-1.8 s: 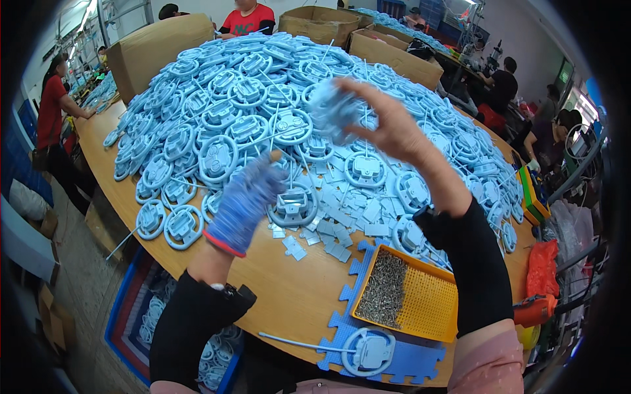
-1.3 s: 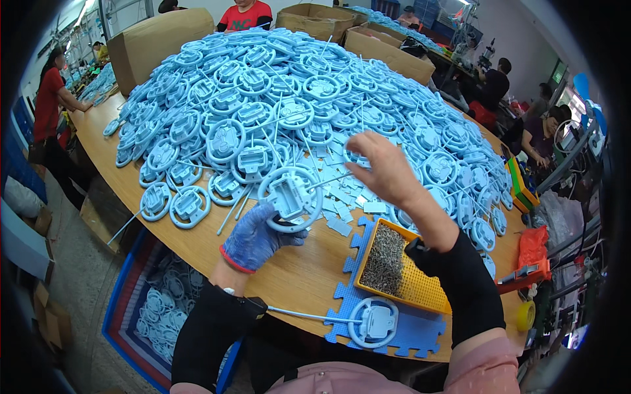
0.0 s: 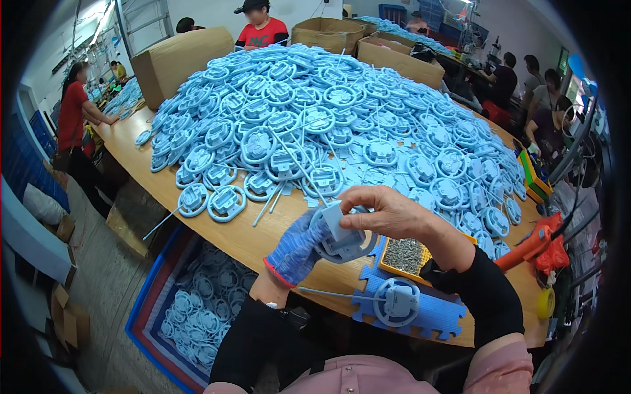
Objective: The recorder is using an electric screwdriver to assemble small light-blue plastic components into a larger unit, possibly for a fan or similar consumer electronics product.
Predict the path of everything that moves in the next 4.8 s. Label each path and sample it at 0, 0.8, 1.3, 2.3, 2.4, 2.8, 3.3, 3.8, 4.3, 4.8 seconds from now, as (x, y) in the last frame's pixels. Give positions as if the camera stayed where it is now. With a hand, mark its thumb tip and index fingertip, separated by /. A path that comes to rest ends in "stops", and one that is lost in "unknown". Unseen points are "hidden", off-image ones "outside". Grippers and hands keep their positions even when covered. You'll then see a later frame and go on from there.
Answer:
light-blue plastic wheel with antenna: (343, 231) (336, 227) (350, 237) (331, 250) (319, 249) (323, 257) (330, 247) (337, 251) stops
small light-blue cover plate: (334, 220) (344, 233) (358, 243) (335, 251) (325, 248) (325, 255) (332, 251) (339, 247) stops
left hand: (324, 221)/(336, 213) (347, 242)/(320, 211) (364, 262)/(327, 211) (333, 252)/(318, 225) (320, 248)/(299, 220) (316, 272)/(292, 243) (338, 260)/(327, 228) (291, 207)/(277, 179) (271, 154)/(252, 134) (256, 161)/(260, 136)
right hand: (344, 222)/(345, 217) (352, 240)/(361, 229) (369, 240)/(363, 225) (406, 254)/(409, 232) (452, 262)/(453, 243) (514, 262)/(528, 237) (515, 259)/(514, 236) (508, 266)/(506, 240) (497, 241)/(497, 221) (495, 235)/(496, 219)

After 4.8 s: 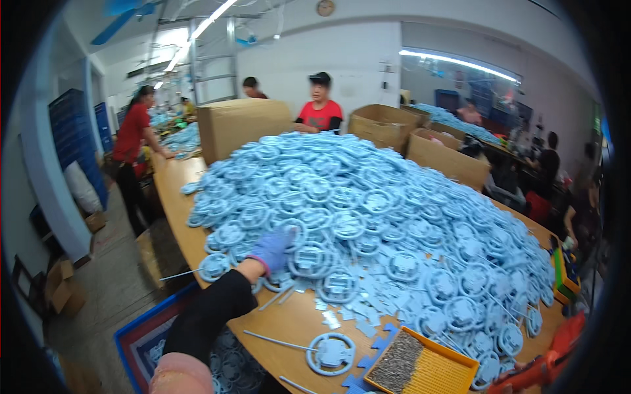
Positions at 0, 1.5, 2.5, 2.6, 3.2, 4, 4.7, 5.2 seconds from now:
orange electric screwdriver: (527, 375) (508, 383) stops
light-blue plastic wheel with antenna: (289, 235) (236, 275) (259, 288) (259, 289) (262, 291) (259, 297) (422, 266) (388, 270)
small light-blue cover plate: hidden hidden (378, 285) (374, 284) (281, 292) (275, 299) hidden hidden
left hand: (280, 252)/(290, 229) (220, 264)/(222, 261) (259, 280)/(245, 275) (260, 281)/(246, 275) (271, 293)/(274, 276) (273, 302)/(276, 282) (233, 287)/(224, 264) (235, 276)/(223, 251)
right hand: (495, 362)/(504, 342) (279, 228)/(282, 160) (376, 290)/(376, 287) (373, 289)/(374, 286) (288, 299)/(287, 288) (281, 296)/(294, 299) (434, 261)/(427, 264) (345, 315)/(354, 310)

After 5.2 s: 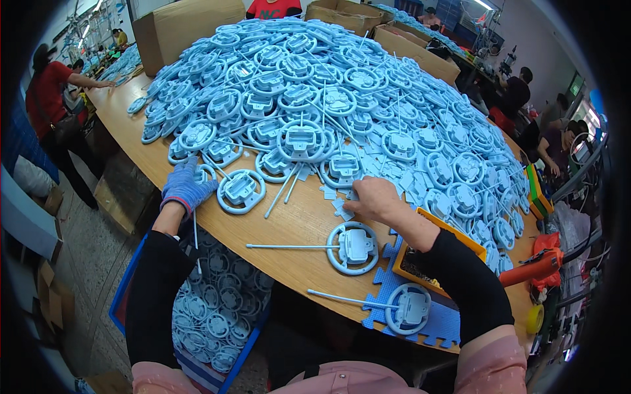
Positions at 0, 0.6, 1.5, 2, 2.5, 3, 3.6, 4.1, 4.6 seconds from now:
light-blue plastic wheel with antenna: (200, 179) (159, 205) (275, 185) (309, 183) (302, 188) (310, 200) (296, 196) (311, 201) (434, 137)
small light-blue cover plate: hidden (366, 209) (294, 198) (299, 206) (302, 206) (312, 204) (303, 199) (311, 202) hidden
left hand: (213, 184)/(191, 158) (164, 196)/(164, 184) (275, 200)/(272, 184) (274, 189)/(303, 183) (291, 199)/(293, 173) (299, 197)/(301, 180) (299, 200)/(287, 174) (319, 204)/(306, 179) (288, 185)/(272, 162)
right hand: (348, 203)/(356, 196) (371, 211)/(371, 203) (306, 198)/(299, 192) (311, 202)/(309, 194) (317, 198)/(314, 185) (324, 195)/(318, 186) (308, 214)/(310, 189) (320, 206)/(322, 186) (415, 149)/(412, 155)

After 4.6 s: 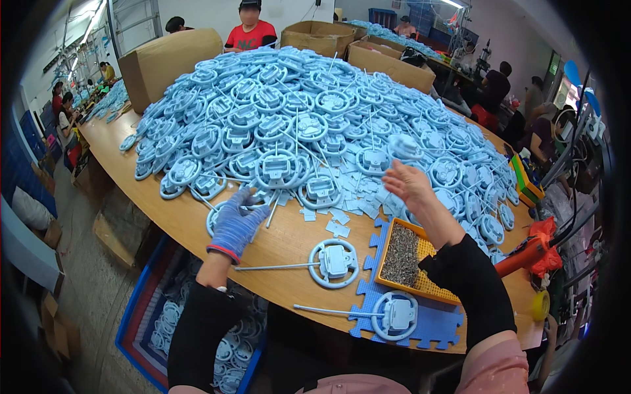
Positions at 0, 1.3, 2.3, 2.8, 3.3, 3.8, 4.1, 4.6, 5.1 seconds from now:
light-blue plastic wheel with antenna: (404, 148) (374, 165) (374, 165) hidden hidden hidden hidden hidden hidden
light-blue plastic wheel with antenna: (277, 169) (325, 203) (323, 199) (388, 159) (370, 162) stops
light-blue plastic wheel with antenna: (320, 190) (320, 190) (320, 190) (320, 190) (319, 184) (326, 205) (320, 205) stops
small light-blue cover plate: hidden hidden hidden (304, 213) (304, 213) (304, 213) (304, 213) (279, 262) (261, 246)
left hand: (272, 208)/(257, 189) (314, 196)/(322, 185) (329, 213)/(308, 185) (266, 205)/(248, 180) (239, 224)/(205, 195) (233, 226)/(199, 197) (274, 271)/(257, 243) (275, 296)/(269, 287) (206, 216)/(193, 206)
right hand: (390, 161)/(390, 167) (361, 207)/(361, 204) (339, 202)/(339, 196) (373, 173)/(371, 178) (325, 205)/(324, 173) (344, 209)/(350, 192) (298, 258)/(298, 246) (285, 272)/(289, 253) (226, 213)/(229, 210)

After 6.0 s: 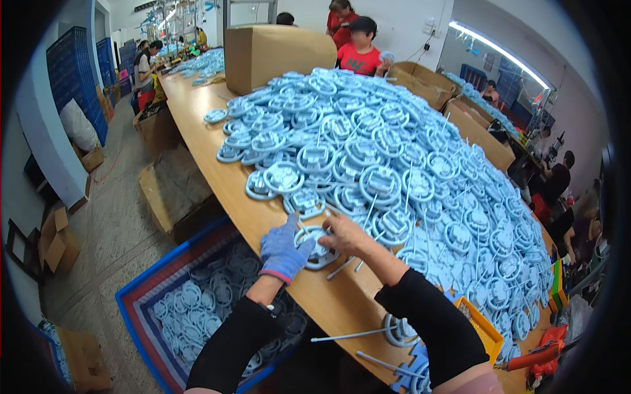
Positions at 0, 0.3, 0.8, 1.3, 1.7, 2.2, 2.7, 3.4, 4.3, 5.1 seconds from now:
light-blue plastic wheel with antenna: (315, 247) (314, 269) (408, 274) hidden hidden hidden hidden hidden hidden hidden
light-blue plastic wheel with antenna: (414, 261) (414, 261) (409, 262) (404, 264) (411, 269) (417, 268) (418, 270) (420, 275) (434, 280) (493, 242)
small light-blue cover plate: (318, 246) (316, 267) hidden hidden hidden hidden hidden hidden hidden hidden
small light-blue cover plate: hidden hidden hidden hidden (437, 276) (416, 277) (416, 274) (416, 273) (424, 281) hidden
left hand: (309, 244)/(293, 216) (306, 264)/(290, 235) (305, 271)/(301, 251) (407, 268)/(395, 235) (413, 262)/(400, 243) (411, 261)/(404, 242) (416, 270)/(403, 243) (424, 290)/(408, 250) (436, 295)/(420, 256) (405, 333)/(419, 296)
right hand: (320, 241)/(326, 229) (313, 269)/(319, 242) (404, 286)/(412, 252) (413, 276)/(420, 266) (438, 286)/(445, 276) (431, 283)/(426, 271) (428, 273)/(433, 257) (427, 283)/(426, 265) (434, 287)/(433, 278) (489, 284)/(496, 268)

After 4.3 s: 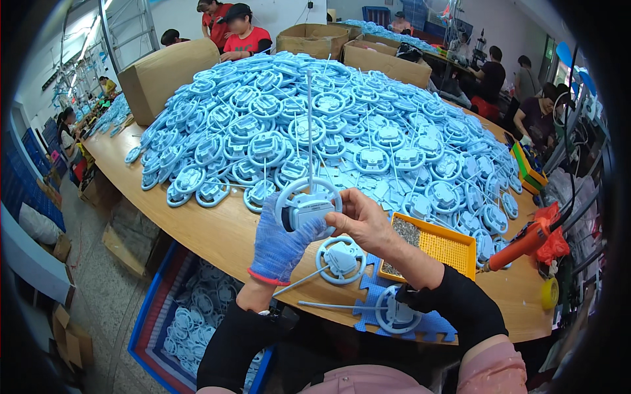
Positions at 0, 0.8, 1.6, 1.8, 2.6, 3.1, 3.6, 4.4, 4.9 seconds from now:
orange electric screwdriver: (518, 247) (518, 247) (529, 225) (513, 216) (508, 215) (518, 217) (507, 279) (505, 286) (513, 300)
light-blue plastic wheel with antenna: (399, 309) (399, 309) (400, 309) (419, 314) (420, 315) (421, 314) (422, 313) (426, 314) (424, 309)
light-blue plastic wheel with antenna: (309, 207) (392, 147) hidden hidden hidden hidden hidden hidden hidden
left hand: (325, 221)/(299, 190) (343, 270)/(337, 229) (410, 325)/(416, 288) (427, 328)/(434, 292) (429, 327)/(432, 292) (430, 327)/(431, 286) (436, 323)/(431, 294) (440, 321)/(439, 295) (432, 329)/(437, 319)
right hand: (326, 214)/(331, 207) (408, 190)/(416, 172) (505, 239)/(505, 218) (495, 221)/(495, 207) (501, 209)/(494, 210) (516, 214)/(505, 209) (510, 289)/(485, 273) (525, 296)/(496, 275) (537, 316)/(510, 290)

